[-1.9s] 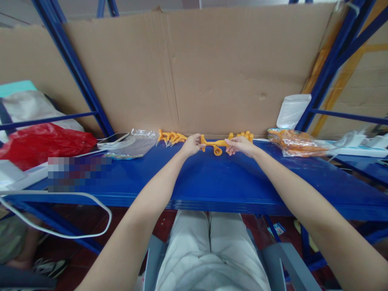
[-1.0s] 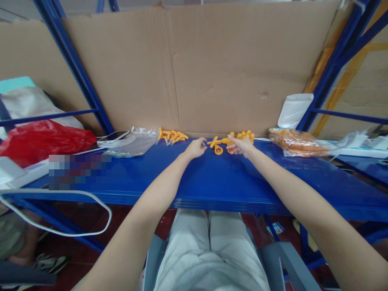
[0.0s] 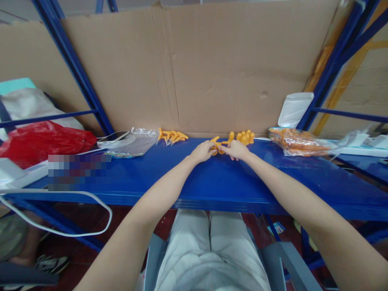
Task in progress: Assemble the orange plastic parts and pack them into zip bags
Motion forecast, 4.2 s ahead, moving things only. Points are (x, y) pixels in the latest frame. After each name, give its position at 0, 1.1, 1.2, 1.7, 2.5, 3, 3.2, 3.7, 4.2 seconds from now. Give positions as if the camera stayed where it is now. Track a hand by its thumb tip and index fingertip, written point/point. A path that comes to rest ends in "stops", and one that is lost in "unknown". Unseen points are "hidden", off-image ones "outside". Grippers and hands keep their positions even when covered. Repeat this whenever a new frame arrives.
left hand: (214, 150)/(217, 149) (208, 148)/(210, 149) (208, 148)/(209, 149) (208, 150)/(214, 147) (203, 148)/(206, 142) (180, 144)/(181, 139) (177, 143)/(179, 138) (182, 144)/(184, 142) (192, 143)/(198, 142)
right hand: (218, 146)/(227, 158) (220, 145)/(227, 157) (220, 145)/(228, 156) (225, 143)/(229, 143) (230, 149)/(232, 152) (231, 148)/(232, 151) (231, 148)/(231, 151) (230, 149)/(232, 151) (233, 148)/(232, 151)

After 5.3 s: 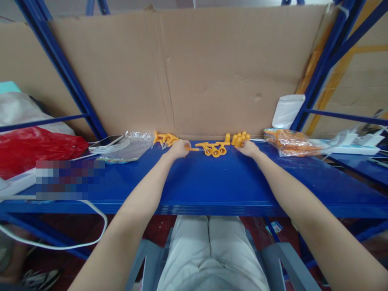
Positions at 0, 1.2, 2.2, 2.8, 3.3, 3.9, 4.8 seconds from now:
orange T-handle corkscrew: (191, 149) (199, 146) stops
orange plastic sleeve: (239, 143) (230, 143) (223, 144) (217, 144) stops
left hand: (185, 151)/(190, 149) (196, 148)/(198, 145) (194, 147)/(197, 143) (198, 149)/(200, 146) stops
right hand: (236, 147)/(239, 145) (232, 146)/(230, 141) (224, 147)/(218, 142) (217, 147)/(214, 140) (217, 147)/(213, 140) (217, 145)/(217, 138) (216, 145)/(219, 141)

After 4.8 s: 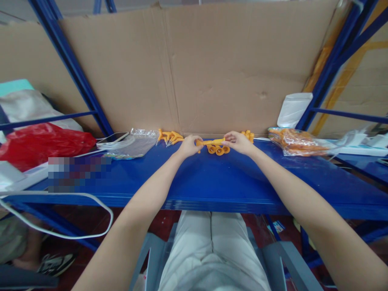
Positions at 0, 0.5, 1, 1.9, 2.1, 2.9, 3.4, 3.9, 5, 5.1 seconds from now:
right hand: (220, 143)/(223, 139) (219, 135)/(223, 142) (218, 141)/(222, 144) (219, 142)/(222, 145) (218, 144)/(222, 142) (218, 142)/(222, 147) (218, 141)/(221, 146) (221, 134)/(224, 150) stops

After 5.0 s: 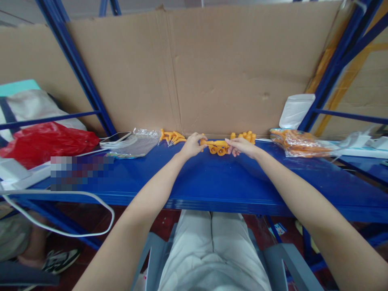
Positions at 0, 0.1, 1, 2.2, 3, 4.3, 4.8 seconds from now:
orange corkscrew with sleeve: (213, 150) (213, 150) (213, 150) (207, 149) stops
orange plastic sleeve: (221, 143) (221, 143) (219, 143) (213, 146) stops
left hand: (205, 145)/(206, 141) (205, 145)/(207, 141) (201, 144)/(204, 140) (211, 150)/(211, 148) (204, 150)/(206, 145) (206, 152)/(209, 148) (206, 152)/(209, 148)
right hand: (222, 136)/(226, 148) (222, 136)/(226, 148) (226, 137)/(226, 144) (232, 154)/(224, 149) (231, 152)/(225, 148) (247, 147)/(247, 146) (244, 141)/(248, 136)

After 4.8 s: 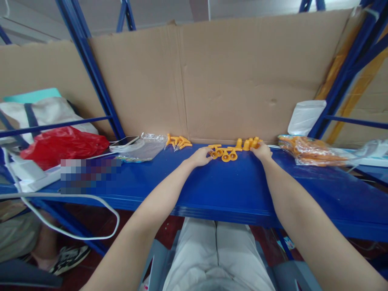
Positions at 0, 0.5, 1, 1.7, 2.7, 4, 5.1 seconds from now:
orange T-handle corkscrew: hidden hidden (185, 145) (190, 147) (190, 149) (196, 152) (193, 147)
orange plastic sleeve: (255, 144) (253, 145) (257, 144) (256, 143) (257, 143) (256, 143) (243, 140)
left hand: (212, 157)/(214, 154) (201, 152)/(202, 148) (186, 155)/(187, 151) (190, 151)/(196, 150) (182, 156)/(186, 150) (189, 154)/(193, 151) (188, 150)/(191, 146)
right hand: (251, 147)/(255, 142) (250, 148)/(253, 146) (255, 145)/(258, 144) (255, 146)/(259, 144) (254, 146)/(260, 144) (253, 146)/(259, 145) (241, 142)/(243, 139)

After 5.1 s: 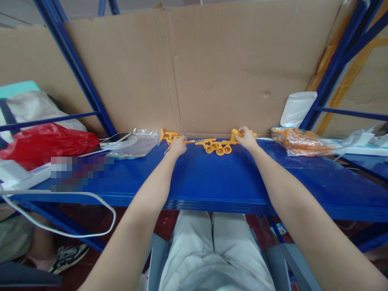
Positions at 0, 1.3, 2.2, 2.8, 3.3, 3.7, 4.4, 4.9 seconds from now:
orange T-handle corkscrew: (188, 141) (195, 143) (198, 142) (199, 143) (204, 143) stops
orange plastic sleeve: (237, 133) (220, 142) (214, 142) (214, 141) (221, 142) stops
left hand: (183, 145)/(186, 141) (191, 144)/(193, 141) (197, 144)/(199, 142) (199, 144)/(201, 142) (204, 145)/(205, 142) stops
right hand: (235, 136)/(237, 133) (224, 144)/(218, 140) (214, 137)/(217, 141) (215, 129)/(220, 141) (221, 135)/(222, 143) (224, 143)/(224, 144) (225, 142)/(224, 144) (226, 144)/(225, 140)

